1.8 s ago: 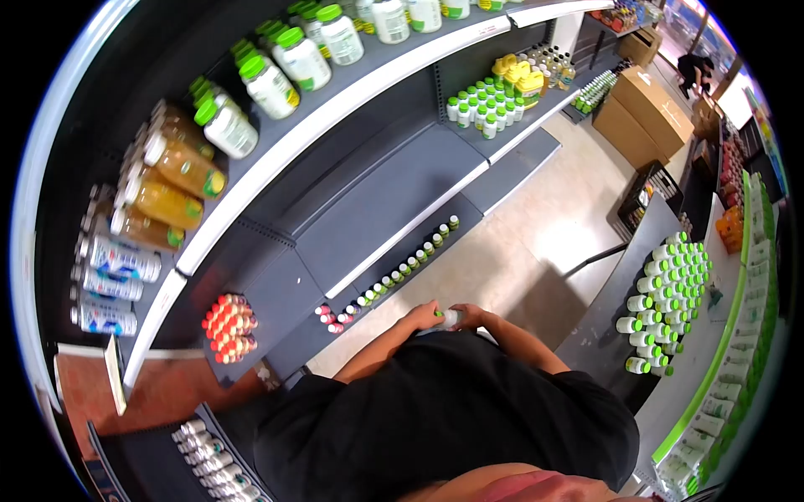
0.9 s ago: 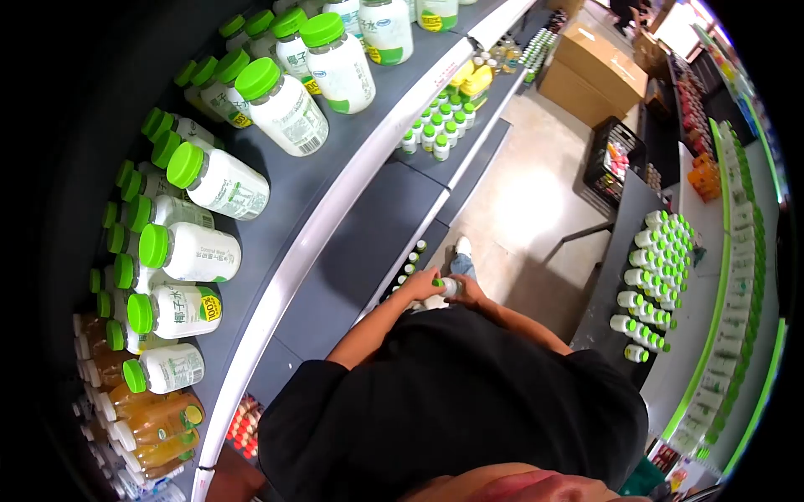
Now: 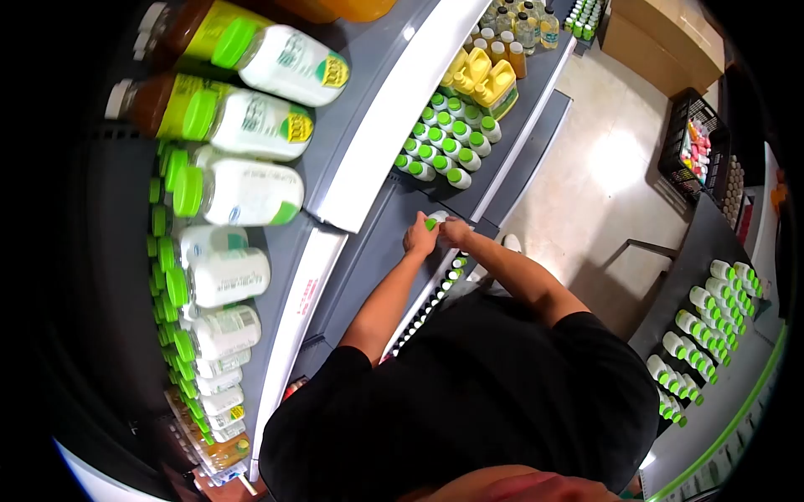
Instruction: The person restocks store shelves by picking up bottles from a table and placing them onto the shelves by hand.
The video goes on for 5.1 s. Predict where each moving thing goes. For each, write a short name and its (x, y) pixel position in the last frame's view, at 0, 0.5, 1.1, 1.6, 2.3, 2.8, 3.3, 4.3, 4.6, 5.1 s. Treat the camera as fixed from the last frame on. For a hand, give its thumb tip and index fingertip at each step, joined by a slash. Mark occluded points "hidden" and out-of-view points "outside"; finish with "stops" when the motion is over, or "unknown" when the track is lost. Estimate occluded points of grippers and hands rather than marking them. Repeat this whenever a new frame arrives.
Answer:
white bottle with green cap: (435, 221) (432, 185) stops
left hand: (439, 225)/(426, 221) (440, 183)/(428, 181) (454, 201)/(438, 187) (482, 285)/(484, 281) (484, 318)/(488, 313) (502, 317)/(503, 315) (523, 315)/(524, 311) stops
right hand: (438, 227)/(440, 217) (442, 193)/(440, 186) (540, 254)/(536, 252) (548, 352)/(546, 351) (564, 384)/(566, 379) unknown

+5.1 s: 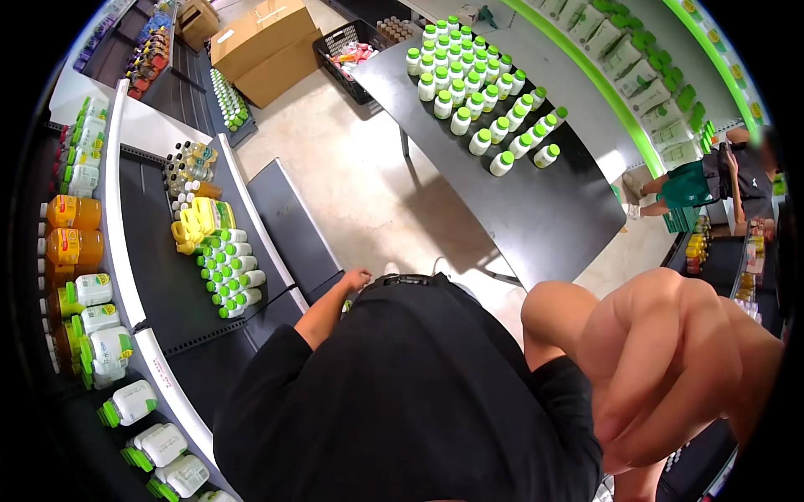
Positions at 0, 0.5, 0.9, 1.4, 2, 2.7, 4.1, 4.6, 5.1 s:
left hand: (369, 278)/(370, 276) (369, 277)/(370, 275) (368, 280)/(370, 277) (369, 278)/(370, 274) (369, 278)/(370, 276) (369, 276)/(370, 274) (383, 279)/(383, 279) (390, 280)/(391, 281) (435, 307)/(433, 303)
right hand: (607, 484)/(712, 469) (616, 472)/(720, 448) (597, 475)/(704, 452) (601, 489)/(692, 471) (653, 492)/(714, 475) (622, 465)/(630, 464) (461, 333)/(462, 334) (488, 327)/(488, 328) (515, 368)/(512, 368)

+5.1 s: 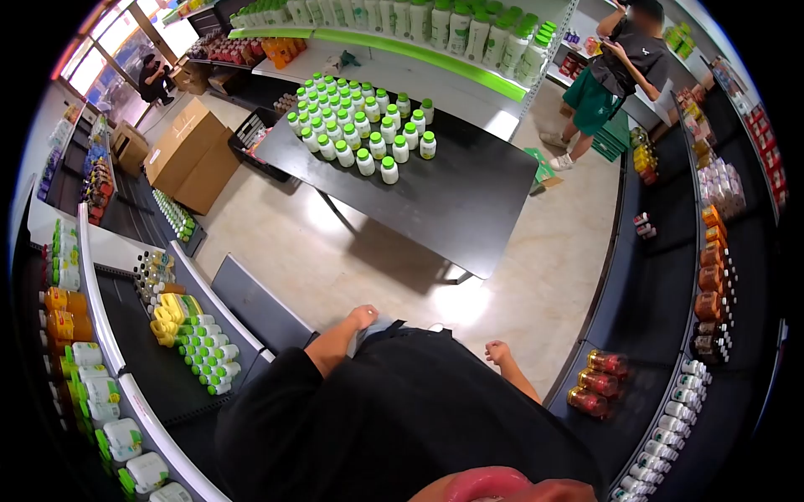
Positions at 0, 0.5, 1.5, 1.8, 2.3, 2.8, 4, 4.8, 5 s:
white bottle with green cap: (427, 146) (427, 146) (427, 146) (427, 144) (430, 177) (466, 233) (395, 293) (305, 276) (283, 276)
left hand: (377, 316)/(377, 314) (395, 292)/(393, 292) (372, 261)/(371, 261) (383, 295)/(383, 296) (380, 282)/(378, 282) (475, 223)/(465, 214) (393, 294)/(382, 289) (301, 276)/(296, 278) (279, 274)/(273, 279)
right hand: (487, 344)/(486, 346) (485, 334)/(483, 335) (459, 149)/(460, 138) (423, 137)/(426, 123) (423, 171)/(428, 160) (467, 229)/(467, 216) (399, 299)/(386, 289) (308, 278)/(299, 273) (286, 275)/(277, 273)

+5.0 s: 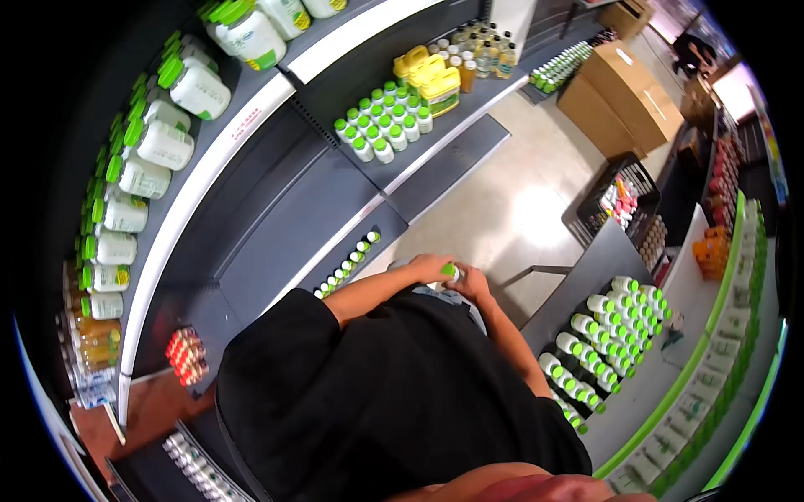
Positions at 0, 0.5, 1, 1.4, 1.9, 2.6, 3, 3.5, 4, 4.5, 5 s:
white bottle with green cap: (451, 272) (397, 193) (373, 166) stops
white bottle with green cap: (550, 365) (550, 365) (550, 365) (550, 365) (550, 365) (550, 365) (550, 365) (550, 365) (550, 365) (534, 382) (504, 427)
left hand: (450, 277)/(449, 263) (395, 192)/(385, 185) (372, 162)/(362, 157) (370, 154)/(361, 148) (405, 178)/(401, 171) (476, 237)/(475, 237) (504, 265)/(502, 265) (489, 281)/(487, 280) (505, 367)/(517, 368) (523, 404)/(539, 388) (496, 440)/(512, 435)
right hand: (447, 285)/(455, 266) (393, 198)/(397, 185) (367, 170)/(368, 162) (415, 198)/(415, 194) (501, 297)/(500, 295) (509, 335)/(509, 331) (469, 362)/(469, 360) (409, 344)/(411, 342) (361, 380)/(362, 376) (345, 366)/(343, 360) (402, 465)/(404, 463)

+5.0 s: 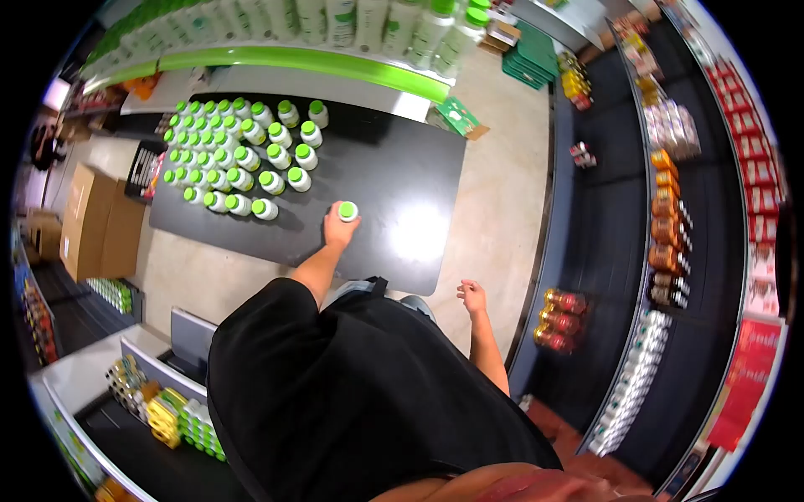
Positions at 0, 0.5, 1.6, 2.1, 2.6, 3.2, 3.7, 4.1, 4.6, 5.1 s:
white bottle with green cap: (347, 212) (407, 254) (419, 359) (394, 393) (344, 404) (290, 428) (268, 449) (264, 460) (255, 462) (252, 463)
left hand: (358, 218)/(343, 204) (411, 262)/(400, 244) (430, 374)/(417, 364) (405, 409)/(393, 399) (354, 415)/(343, 408) (304, 430)/(290, 430) (276, 447)/(272, 453) (262, 456)/(264, 461) (246, 462)/(251, 461) (244, 458)/(255, 460)
right hand: (462, 284)/(461, 281) (412, 261)/(408, 244) (417, 365)/(422, 356) (390, 398)/(396, 387) (336, 413)/(338, 402) (279, 438)/(280, 435) (263, 458)/(257, 458) (253, 469)/(252, 476) stops

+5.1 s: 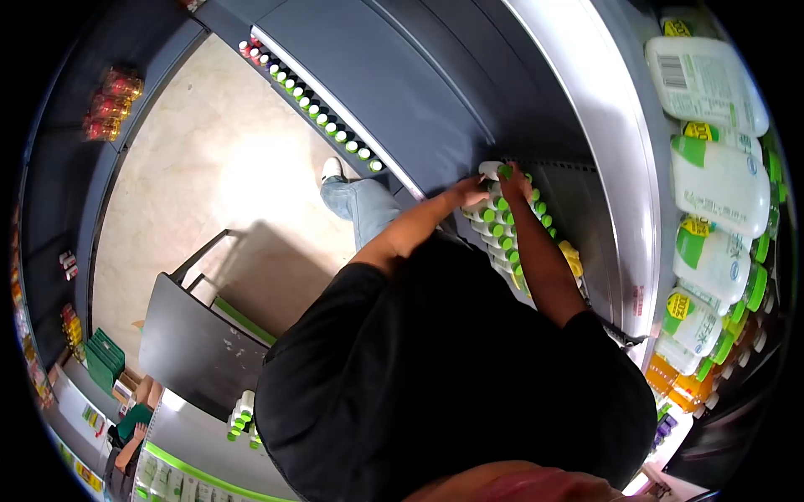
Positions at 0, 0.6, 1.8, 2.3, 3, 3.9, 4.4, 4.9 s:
white bottle with green cap: (259, 401) (259, 401) (259, 401) (259, 401) (259, 401) (259, 401) (238, 391) (174, 333)
left hand: (489, 197)/(485, 174) (432, 200)/(433, 197) (207, 253)/(211, 251) (214, 281)/(220, 278) (190, 282)/(195, 279) (237, 398)/(253, 401) (219, 402)/(230, 409) (161, 344)/(163, 353)
right hand: (499, 174)/(508, 164) (508, 170)/(519, 165) (274, 138)/(275, 137) (189, 141)/(194, 140) (128, 195)/(133, 192) (146, 247)/(150, 245) (145, 223)/(150, 217) (138, 337)/(140, 340)

